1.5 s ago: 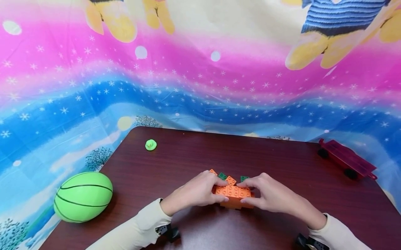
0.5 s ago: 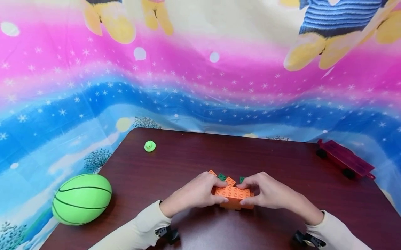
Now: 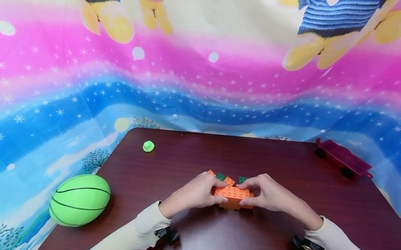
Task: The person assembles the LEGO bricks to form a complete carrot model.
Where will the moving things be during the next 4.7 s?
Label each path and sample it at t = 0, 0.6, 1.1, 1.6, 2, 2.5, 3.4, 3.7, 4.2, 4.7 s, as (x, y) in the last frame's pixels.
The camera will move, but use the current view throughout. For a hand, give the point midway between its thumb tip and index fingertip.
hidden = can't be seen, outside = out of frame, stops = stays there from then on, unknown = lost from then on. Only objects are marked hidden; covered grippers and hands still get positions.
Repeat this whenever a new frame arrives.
small orange LEGO brick: (211, 173) (211, 173) (211, 173) (211, 173) (211, 175) (211, 167) (227, 182) (229, 185) stops
left hand: (225, 194) (226, 193) (219, 174) (205, 170) (207, 175) (209, 168) (226, 185) (227, 188) stops

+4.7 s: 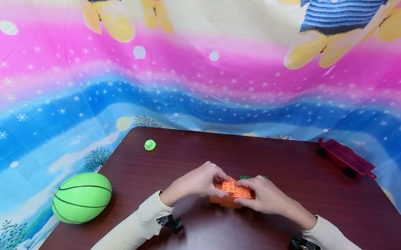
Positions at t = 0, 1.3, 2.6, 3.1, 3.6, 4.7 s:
small orange LEGO brick: (230, 180) (230, 180) hidden hidden (236, 177) (240, 175)
right hand: (230, 193) (229, 191) (215, 179) (218, 175) (227, 181) (234, 176)

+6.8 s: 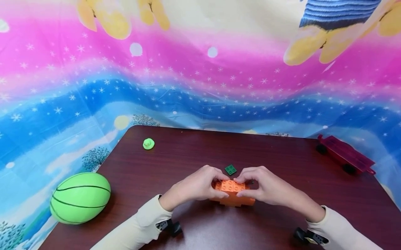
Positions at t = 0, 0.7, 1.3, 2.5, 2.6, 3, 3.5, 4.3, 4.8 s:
green square LEGO plate: (274, 193) (274, 193) (274, 193) (274, 193) (275, 190) (276, 188) (266, 175) (248, 185) (248, 185)
right hand: (230, 191) (231, 191) (231, 191) (269, 188) (268, 189) (268, 191) (256, 177) (239, 187) (238, 188)

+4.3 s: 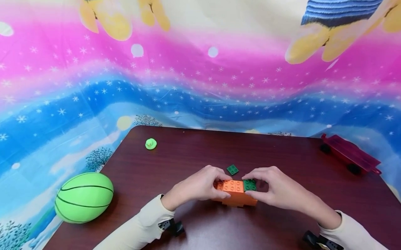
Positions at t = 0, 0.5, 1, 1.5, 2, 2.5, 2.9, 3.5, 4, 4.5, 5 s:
green square LEGO plate: hidden hidden hidden hidden hidden (203, 186) (205, 178) (219, 179) (222, 184) stops
left hand: (229, 191) (229, 191) (229, 191) (230, 191) (223, 186) (205, 190) (205, 179) (220, 181) (223, 186) (226, 186) (230, 189)
right hand: (240, 187) (239, 188) (238, 189) (235, 188) (231, 191) stops

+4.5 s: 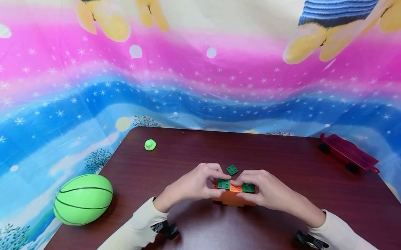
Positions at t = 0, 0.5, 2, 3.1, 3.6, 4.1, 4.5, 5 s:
green square LEGO plate: hidden hidden (259, 175) (236, 181) (235, 183) stops
right hand: (232, 192) (232, 192) (255, 176) (232, 185) (232, 189) (230, 189) (231, 191) (245, 169)

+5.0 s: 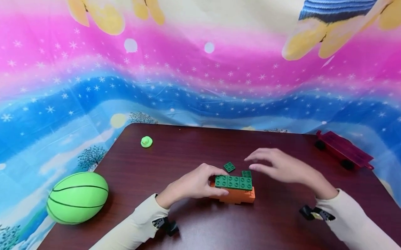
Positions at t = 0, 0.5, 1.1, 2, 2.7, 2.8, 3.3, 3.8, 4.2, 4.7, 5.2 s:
green square LEGO plate: (246, 174) (246, 174) (246, 173) (252, 177) (252, 181) (252, 181) (252, 181) (252, 183) (250, 187) stops
green square LEGO plate: (229, 167) (229, 167) (229, 167) (229, 167) (229, 167) (229, 167) (229, 167) (229, 167) (229, 167) (226, 169) (219, 158)
left hand: (227, 188) (234, 183) (238, 183) (239, 184) (238, 184) (238, 184) (238, 184) (233, 168) (224, 159) (223, 170) (219, 160)
right hand: (243, 166) (242, 177) (240, 177) (245, 180) (244, 186) (245, 186) (245, 187) (239, 184) (228, 190) stops

